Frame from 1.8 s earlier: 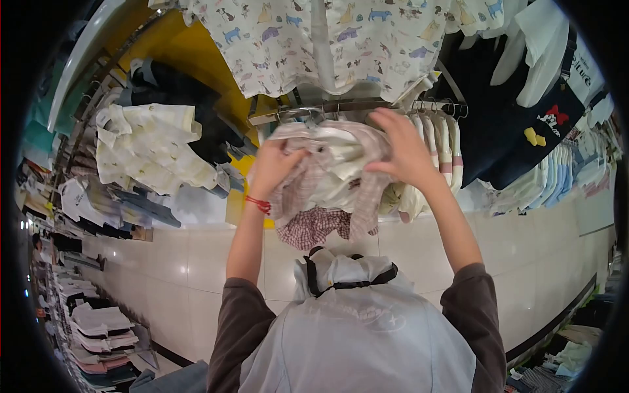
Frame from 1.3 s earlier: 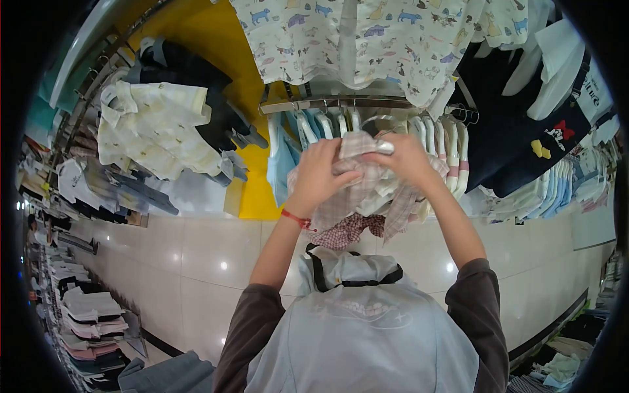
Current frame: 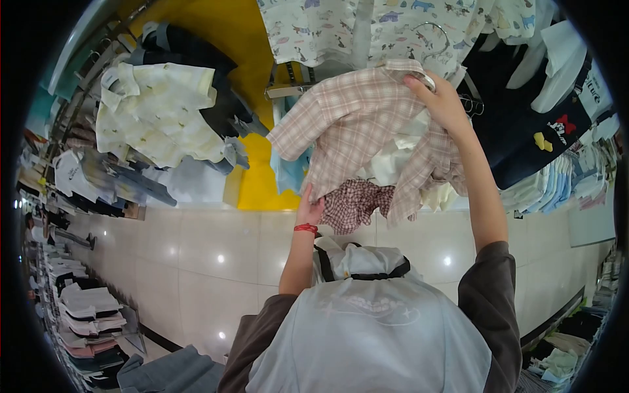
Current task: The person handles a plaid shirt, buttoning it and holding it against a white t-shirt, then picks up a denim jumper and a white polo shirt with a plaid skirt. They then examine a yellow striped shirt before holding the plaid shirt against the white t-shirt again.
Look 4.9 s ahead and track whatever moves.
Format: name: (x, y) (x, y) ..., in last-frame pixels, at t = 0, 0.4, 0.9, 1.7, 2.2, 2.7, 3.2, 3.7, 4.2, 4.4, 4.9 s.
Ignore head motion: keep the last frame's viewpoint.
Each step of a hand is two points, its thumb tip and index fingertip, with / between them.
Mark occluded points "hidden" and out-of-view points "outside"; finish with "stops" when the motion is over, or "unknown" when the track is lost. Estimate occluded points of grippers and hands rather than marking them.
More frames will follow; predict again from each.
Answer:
pink plaid shirt: (359, 123) (358, 121) (351, 125) (354, 123) (367, 124) (373, 117) (369, 127) (383, 127) (410, 129) (401, 143) (368, 169)
white polo and checked skirt set on a hanger: (378, 172) (370, 177) (366, 179) (366, 182) (372, 175) (374, 172) (379, 172) (389, 171) (370, 201) (363, 197) (332, 215)
left hand: (308, 184)/(312, 186) (269, 200)/(283, 190) (269, 204)/(281, 191) (290, 164)/(295, 162) (276, 183)/(286, 178) (275, 166)/(281, 153) (302, 171)/(308, 162) (294, 156)/(305, 147) (346, 243)/(344, 230) (384, 221)/(377, 190) (395, 221)/(400, 208)
right hand: (408, 82)/(411, 82) (418, 83)/(426, 81) (408, 92)/(405, 90) (413, 91)/(392, 96) (430, 91)/(423, 87) (432, 92)/(421, 91) (425, 94)/(415, 92) (450, 93)/(432, 94) (458, 103)/(450, 97) (438, 112)/(439, 105) (395, 139)/(393, 129)

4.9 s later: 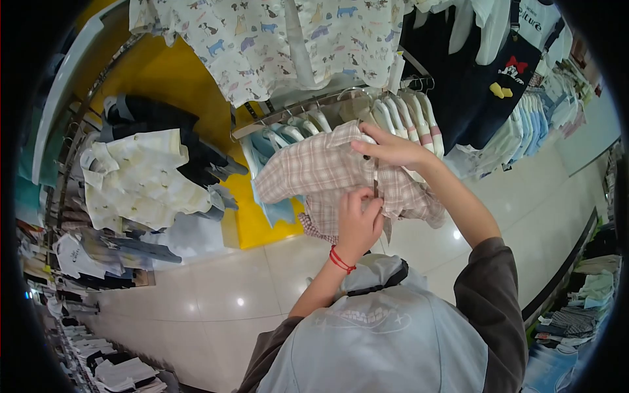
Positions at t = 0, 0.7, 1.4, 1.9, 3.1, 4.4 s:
pink plaid shirt: (339, 177) (350, 222) (339, 209) (336, 209) (334, 218) (404, 153)
white polo and checked skirt set on a hanger: (319, 228) (354, 197) (367, 199) (361, 209) (351, 237) (412, 203)
left hand: (379, 215)/(379, 202) (331, 200)/(322, 180) (320, 185)/(321, 169) (316, 175)/(313, 151) (337, 178)/(342, 160) (341, 184)/(339, 182)
right hand: (352, 144)/(351, 134) (380, 159)/(385, 147) (380, 131)/(378, 126) (381, 172)/(365, 146) (358, 190)/(362, 158) (462, 103)/(466, 87)

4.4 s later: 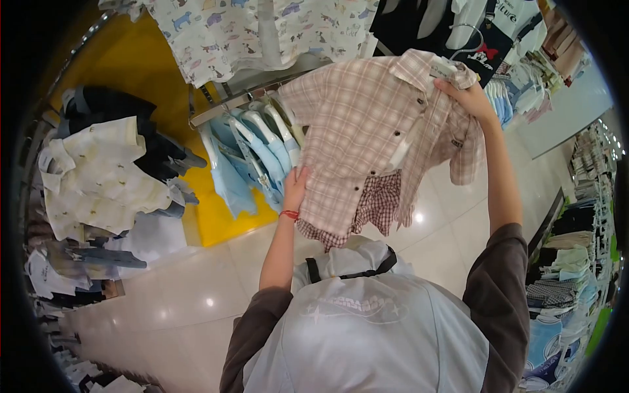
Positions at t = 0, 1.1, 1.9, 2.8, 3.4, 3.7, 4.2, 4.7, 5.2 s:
pink plaid shirt: (374, 133) (331, 69) (325, 64) (322, 58) (295, 87) (301, 89) (314, 112) (314, 152) (340, 155)
white polo and checked skirt set on a hanger: (385, 182) (298, 125) (300, 122) (308, 148) (303, 157) (313, 161) (323, 173) (334, 184) (340, 171)
left hand: (306, 169)/(304, 166) (256, 118)/(268, 97) (270, 203)/(261, 211) (290, 88)/(310, 88) (292, 180)/(301, 169) (297, 189)/(304, 180) (302, 212)/(305, 208) (254, 192)/(237, 180) (301, 162)/(294, 132)
right hand: (436, 81)/(439, 67) outside outside (347, 19)/(350, 13) (349, 41)/(352, 26) (362, 29)/(368, 22) (354, 49)/(356, 37) (336, 109)/(332, 86) (375, 124)/(368, 99)

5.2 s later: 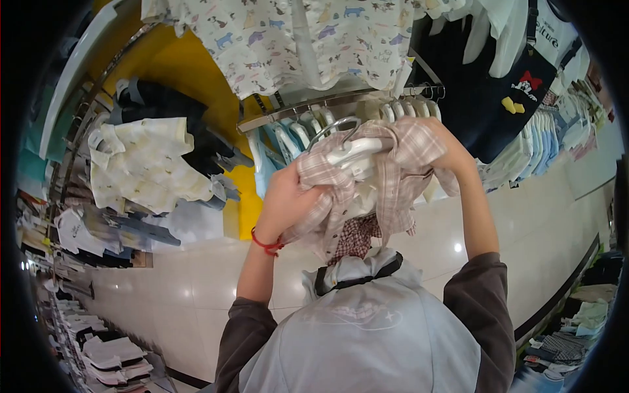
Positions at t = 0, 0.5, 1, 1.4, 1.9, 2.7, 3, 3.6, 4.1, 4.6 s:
pink plaid shirt: (364, 182) (351, 252) (363, 202) (376, 169) (385, 155) (392, 162) (380, 172) (379, 165) (355, 153) (358, 160)
white polo and checked skirt set on a hanger: (362, 196) (299, 281) (347, 208) (373, 152) (382, 149) (404, 160) (406, 171) (369, 149) (339, 152) (344, 153)
left hand: (324, 185)/(321, 155) (278, 298)/(274, 266) (335, 230)/(327, 209) (366, 148)/(357, 143) (369, 125)/(353, 121) (341, 168)/(337, 160) (314, 176)/(316, 168) (346, 171)/(336, 145) (301, 129)/(299, 120) (309, 126)/(308, 118)
right hand: (404, 153)/(399, 128) (396, 173)/(391, 163) (406, 161)/(401, 162) (402, 153)/(410, 146) (406, 128)/(418, 127) (442, 155)/(450, 146) (451, 161)/(455, 149) (415, 135)/(413, 120) (396, 110)/(392, 109) (339, 136)/(339, 128)

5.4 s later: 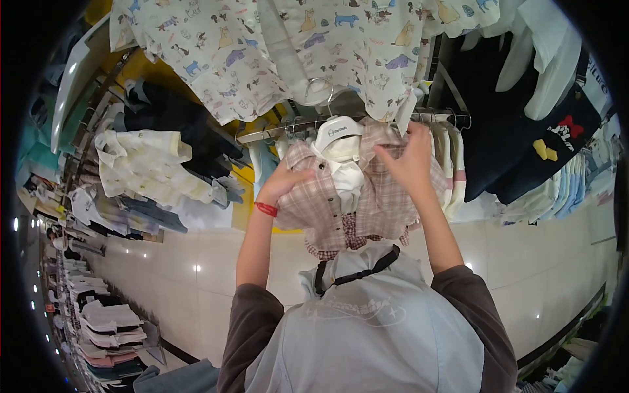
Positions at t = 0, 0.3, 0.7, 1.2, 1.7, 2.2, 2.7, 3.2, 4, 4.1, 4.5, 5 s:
pink plaid shirt: (354, 192) (356, 205) (332, 233) (282, 244) (305, 250) (304, 221) (255, 240) (189, 206) (278, 177) stops
white polo and checked skirt set on a hanger: (344, 177) (354, 175) (362, 211) (353, 208) (333, 242) (319, 253) (304, 284) (309, 305) (365, 259) (370, 247) (436, 209) (445, 268)
left hand: (311, 169)/(306, 144) (333, 201)/(312, 168) (304, 243)/(293, 201) (292, 238)/(280, 197) (296, 266)/(297, 248) (239, 227)/(248, 220) (173, 246)/(177, 238) (132, 168)/(141, 151) (272, 113)/(270, 104) (269, 127)/(264, 110) (297, 155)/(284, 131) (420, 272)/(436, 257)
right hand: (380, 145)/(406, 123) (381, 162)/(392, 147) (433, 159)/(436, 154) (434, 172)/(432, 147) (351, 242)/(351, 223) (389, 237)/(392, 211) (444, 299)/(454, 227) (420, 365)/(453, 298) (442, 280)/(465, 253) (450, 261)/(469, 238) (537, 188)/(540, 174) (456, 240)/(466, 217)

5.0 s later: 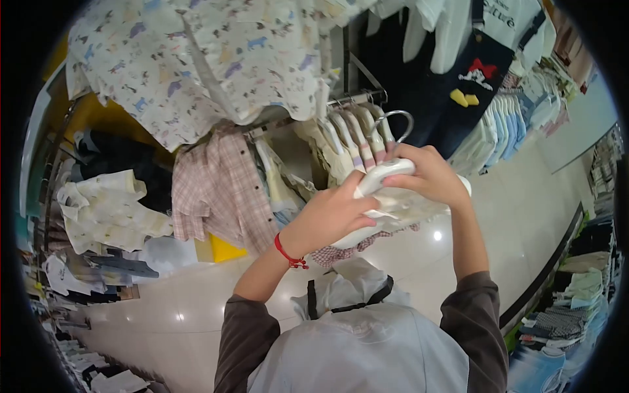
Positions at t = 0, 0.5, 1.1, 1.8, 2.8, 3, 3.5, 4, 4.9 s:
white polo and checked skirt set on a hanger: (388, 211) (402, 207) (441, 197) (473, 212) (557, 147) (561, 118) (559, 67) (552, 44) (533, 45)
left hand: (368, 223)/(378, 205) (401, 199)/(396, 191) (438, 186)/(431, 178) (470, 226)/(469, 218) (548, 129)/(547, 114) (550, 95)/(549, 81) (553, 35)/(552, 29) unknown
right hand: (387, 183)/(390, 163) (432, 200)/(437, 186) (472, 182)/(470, 174) (489, 213)/(492, 201) (567, 156)/(568, 149) (575, 124)/(574, 120) (579, 69)/(576, 69) unknown

